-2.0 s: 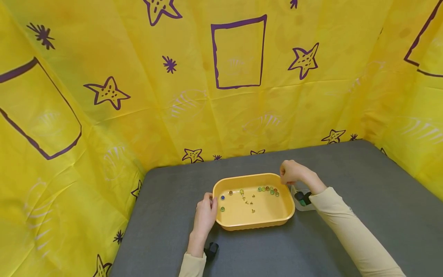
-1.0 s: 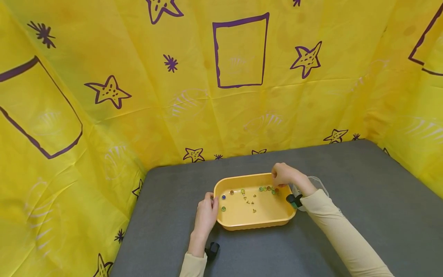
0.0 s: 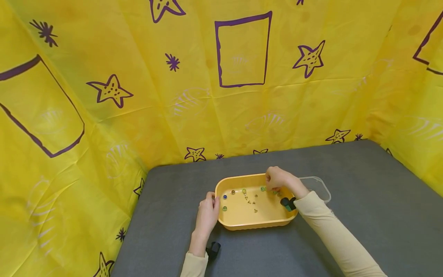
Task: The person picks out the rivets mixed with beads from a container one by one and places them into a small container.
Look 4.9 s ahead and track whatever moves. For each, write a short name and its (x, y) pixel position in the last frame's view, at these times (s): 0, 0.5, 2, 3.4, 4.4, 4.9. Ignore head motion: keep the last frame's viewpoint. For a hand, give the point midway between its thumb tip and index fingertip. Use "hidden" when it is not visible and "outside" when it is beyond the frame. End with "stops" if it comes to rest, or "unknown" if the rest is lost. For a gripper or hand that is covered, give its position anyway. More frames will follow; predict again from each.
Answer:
right hand: (270, 188) (265, 190) (258, 195) stops

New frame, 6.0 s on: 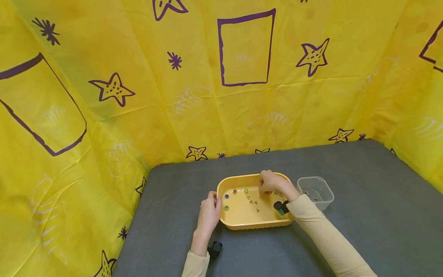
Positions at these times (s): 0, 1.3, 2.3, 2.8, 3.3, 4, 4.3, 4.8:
small gold metal rivet: (261, 194) (272, 189) (283, 185) (288, 184) (293, 185) (299, 184) (301, 184) (305, 185)
right hand: (262, 192) (274, 189) (284, 185) (289, 184) (293, 184) (300, 185) (302, 185) (306, 186)

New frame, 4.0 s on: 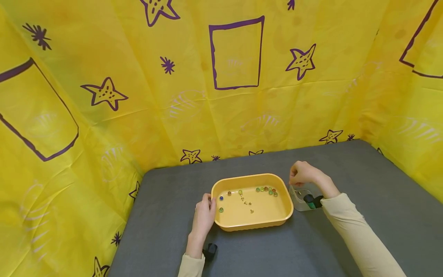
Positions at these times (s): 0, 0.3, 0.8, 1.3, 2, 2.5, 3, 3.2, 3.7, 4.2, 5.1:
right hand: (292, 184) (294, 185) (298, 185) (298, 187) (297, 186) (291, 185) (283, 184) (277, 186) (264, 191) (254, 195) (249, 205)

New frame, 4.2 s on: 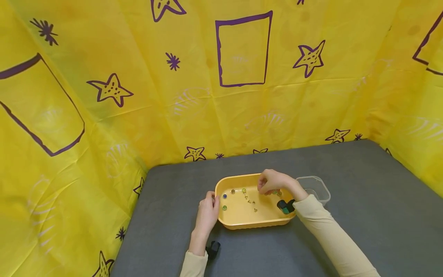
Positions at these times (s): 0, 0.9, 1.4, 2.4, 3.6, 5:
right hand: (259, 194) (253, 204) (252, 208) (253, 212) (253, 210) (255, 207)

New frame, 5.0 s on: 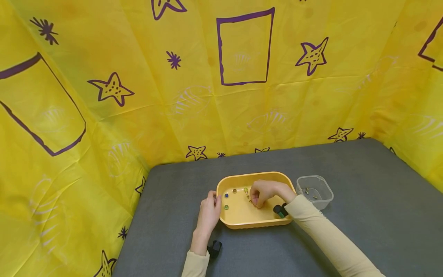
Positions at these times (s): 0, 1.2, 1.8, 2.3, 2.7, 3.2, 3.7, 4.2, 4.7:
small gold metal rivet: (256, 206) (263, 199) (268, 192) (272, 190) (275, 189) (279, 188) (283, 185) (287, 184) (292, 184)
right hand: (257, 207) (263, 201) (269, 195) (273, 192) (277, 190) (281, 189) (284, 187) (288, 187) (293, 186)

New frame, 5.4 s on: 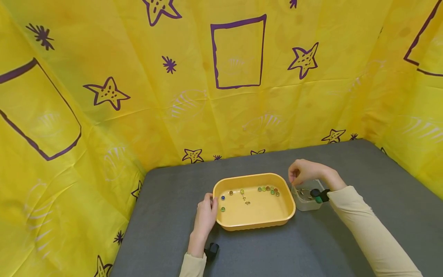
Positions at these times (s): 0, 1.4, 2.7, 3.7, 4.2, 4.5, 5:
right hand: (293, 185) (303, 188) (300, 186) (286, 185) (277, 185) (273, 186) (266, 190)

